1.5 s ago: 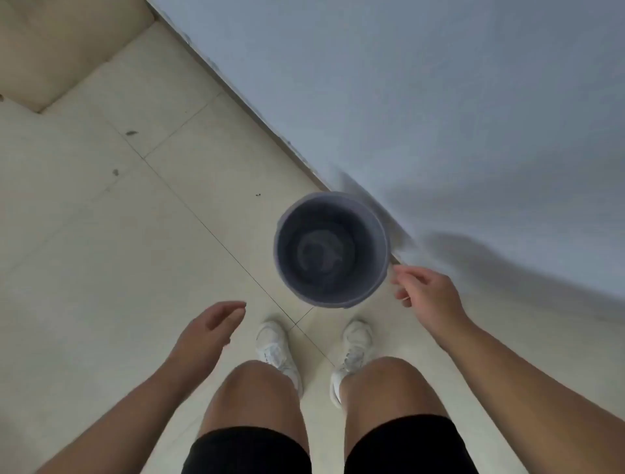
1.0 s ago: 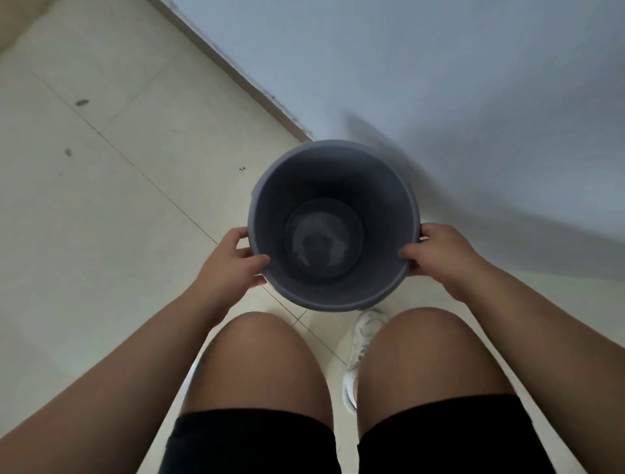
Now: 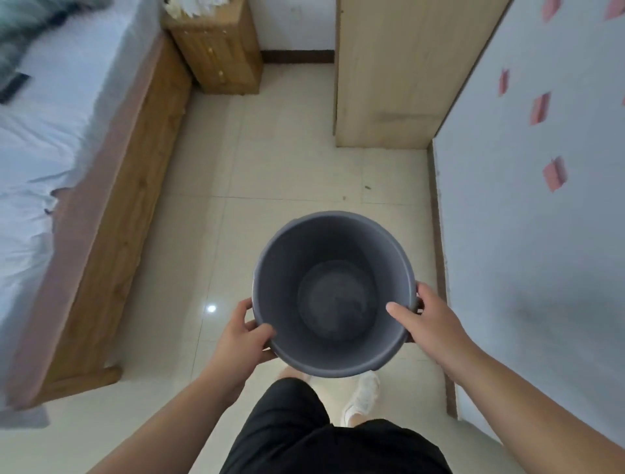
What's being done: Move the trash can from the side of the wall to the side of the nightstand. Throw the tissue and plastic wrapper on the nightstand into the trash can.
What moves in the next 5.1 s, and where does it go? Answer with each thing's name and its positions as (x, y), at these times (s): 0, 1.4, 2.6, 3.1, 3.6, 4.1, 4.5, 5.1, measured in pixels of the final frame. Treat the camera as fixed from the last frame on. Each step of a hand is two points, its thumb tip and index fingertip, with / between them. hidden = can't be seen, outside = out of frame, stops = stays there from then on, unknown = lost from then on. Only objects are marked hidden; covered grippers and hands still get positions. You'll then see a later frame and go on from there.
gray plastic trash can: (334, 293) (174, 6) (176, 16) (202, 81) stops
left hand: (269, 334)/(267, 305) (147, 52)/(146, 31) (163, 44)/(162, 40) (196, 106)/(193, 100) (169, 65)/(170, 67) outside outside outside
right hand: (389, 304)/(392, 294) (216, 9)/outside (204, 16)/(199, 8) (222, 78)/(219, 72) (217, 47)/(217, 46) outside outside outside

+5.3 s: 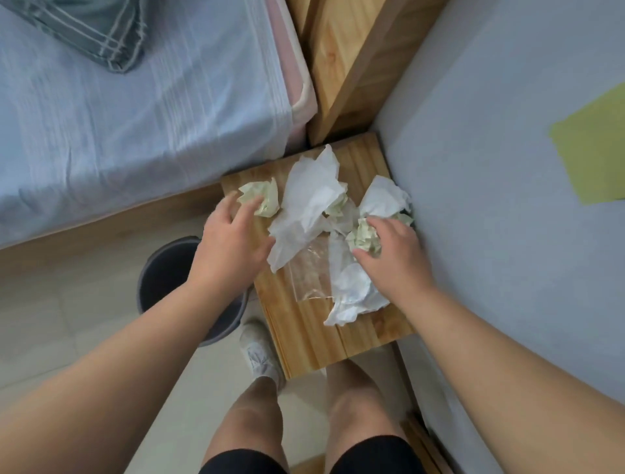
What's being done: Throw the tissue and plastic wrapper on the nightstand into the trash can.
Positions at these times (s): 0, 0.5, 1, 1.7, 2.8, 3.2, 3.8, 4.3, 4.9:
crumpled pale green paper: (260, 196) (262, 211) (187, 283) (208, 269) stops
crumpled pale green paper: (363, 237) (372, 235) (286, 255) (230, 280) stops
white tissue: (311, 191) (311, 191) (311, 191) (311, 191) (308, 189) (297, 188) (185, 260) (185, 308) (199, 285)
crumpled pale green paper: (403, 220) (403, 220) (403, 220) (403, 220) (379, 228) (379, 239) (280, 248) (244, 267) (212, 280)
left hand: (274, 237)/(257, 194) (261, 220)/(258, 199) (155, 305)/(144, 290) (150, 340)/(137, 328) (303, 206)/(314, 209) (285, 196)/(301, 199) (119, 275)/(129, 266) (139, 320)/(132, 318) (167, 303)/(176, 298)
right hand: (355, 250)/(369, 219) (370, 246)/(366, 219) (231, 279)/(229, 252) (222, 304)/(216, 273) (382, 240)/(403, 214) (400, 239)/(404, 226) (260, 257)/(243, 236) (204, 283)/(209, 274) (237, 286)/(231, 284)

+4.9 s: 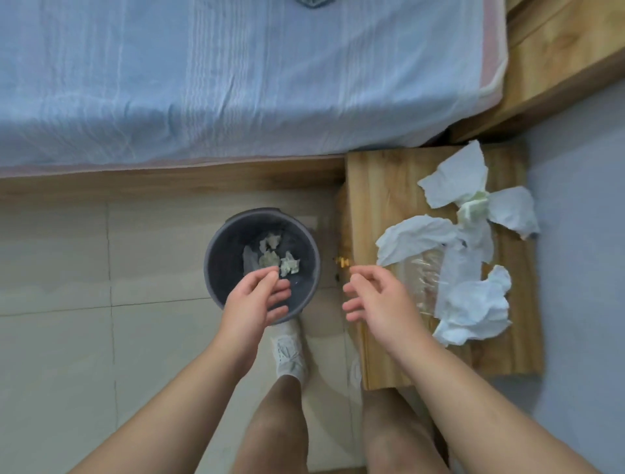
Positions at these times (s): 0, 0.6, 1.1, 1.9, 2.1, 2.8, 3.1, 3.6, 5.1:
white tissue: (414, 237) (414, 235) (409, 237) (364, 243) (281, 249) (247, 258) hidden hidden hidden
crumpled white tissue: (475, 308) (475, 308) (484, 310) (537, 279) (395, 263) hidden hidden hidden (270, 277)
white tissue: (456, 177) (456, 177) (456, 177) (456, 177) (456, 177) (456, 177) (456, 177) (456, 176) (237, 264)
white tissue: (513, 210) (513, 210) (513, 210) (513, 210) (513, 210) (513, 210) (513, 210) (523, 209) (322, 261)
left hand: (270, 272)/(277, 269) (421, 247)/(416, 217) (402, 244)/(404, 223) (350, 255)/(355, 248) (269, 271)/(268, 256) (238, 298)/(228, 287) (289, 273)/(296, 271) (468, 191)/(461, 166) (236, 272)/(240, 278)
right hand: (356, 274)/(348, 270) (538, 309)/(538, 302) (516, 309)/(520, 311) (603, 294)/(583, 298) (434, 262)/(424, 269) (309, 278)/(310, 269) (369, 275)/(367, 265) (551, 239)/(550, 220) (324, 262)/(325, 273)

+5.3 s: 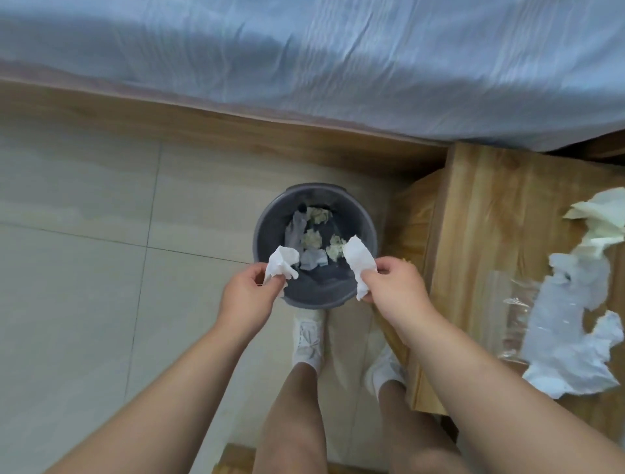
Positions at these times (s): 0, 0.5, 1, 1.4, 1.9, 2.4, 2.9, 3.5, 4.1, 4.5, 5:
white tissue: (282, 263) (302, 222) hidden hidden hidden hidden hidden hidden hidden hidden hidden
white tissue: (359, 262) (325, 216) hidden hidden hidden hidden hidden hidden hidden hidden hidden
crumpled pale green paper: (601, 217) (601, 217) (601, 217) (601, 217) (605, 229) (574, 198) (287, 240) (280, 264) hidden hidden hidden
crumpled white tissue: (573, 366) (573, 366) (573, 366) (573, 366) (577, 371) outside (448, 271) (320, 254) hidden hidden hidden
left hand: (281, 272)/(282, 280) (290, 280)/(287, 273) (450, 268)/(454, 268) (567, 285)/(551, 245) (603, 233)/(622, 214) (554, 216)/(575, 208) (277, 257)/(280, 251) (285, 272)/(277, 261) (457, 248)/(455, 260) (590, 288)/(588, 242) (498, 286)/(558, 247)
right hand: (367, 276)/(359, 276) (369, 265)/(371, 255) (520, 294)/(510, 276) outside (613, 387)/(607, 382) outside (486, 268)/(478, 266) (345, 272)/(353, 253) (544, 311)/(559, 293) outside (552, 361)/(587, 322)

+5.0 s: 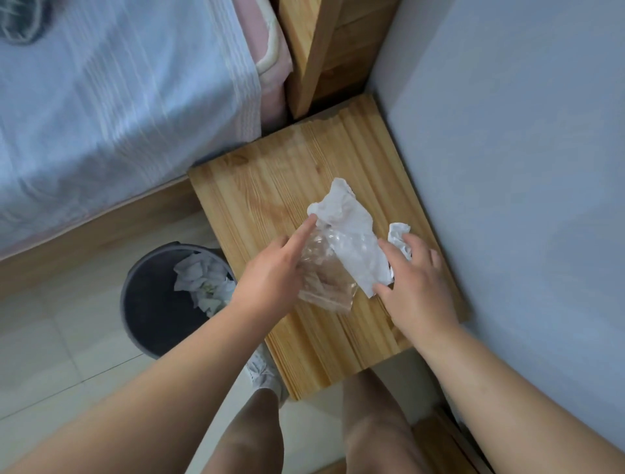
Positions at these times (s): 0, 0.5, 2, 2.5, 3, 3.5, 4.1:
clear plastic wrapper: (325, 274) (253, 254) (211, 279) (211, 279) (211, 279) (211, 279) hidden
long white tissue: (362, 254) (324, 242) (161, 295) hidden hidden hidden hidden
small white tissue: (340, 206) (340, 206) (340, 206) (288, 168) (286, 192) (175, 311) (128, 356)
left hand: (293, 263)/(308, 208) (222, 283)/(203, 248) (152, 344)/(141, 332) (177, 322)/(179, 311) (178, 318)/(181, 308) (123, 366)/(132, 355) (114, 360)/(120, 358)
right hand: (377, 291)/(383, 244) (358, 272)/(355, 280) (190, 315)/(196, 295) (290, 179)/(291, 161) (292, 205)/(295, 206) (177, 306)/(195, 322) (193, 314)/(208, 300)

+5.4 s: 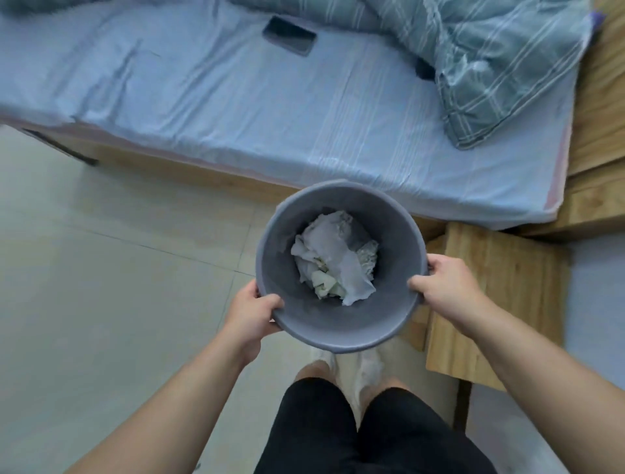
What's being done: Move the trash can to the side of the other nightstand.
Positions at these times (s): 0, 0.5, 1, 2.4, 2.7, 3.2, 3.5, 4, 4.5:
gray plastic trash can: (342, 266) (181, 322) outside outside outside outside outside outside outside
left hand: (278, 308)/(285, 287) (128, 405)/(124, 368) outside outside outside outside outside outside outside
right hand: (413, 287)/(406, 279) (274, 291)/(255, 286) outside outside outside outside outside outside outside

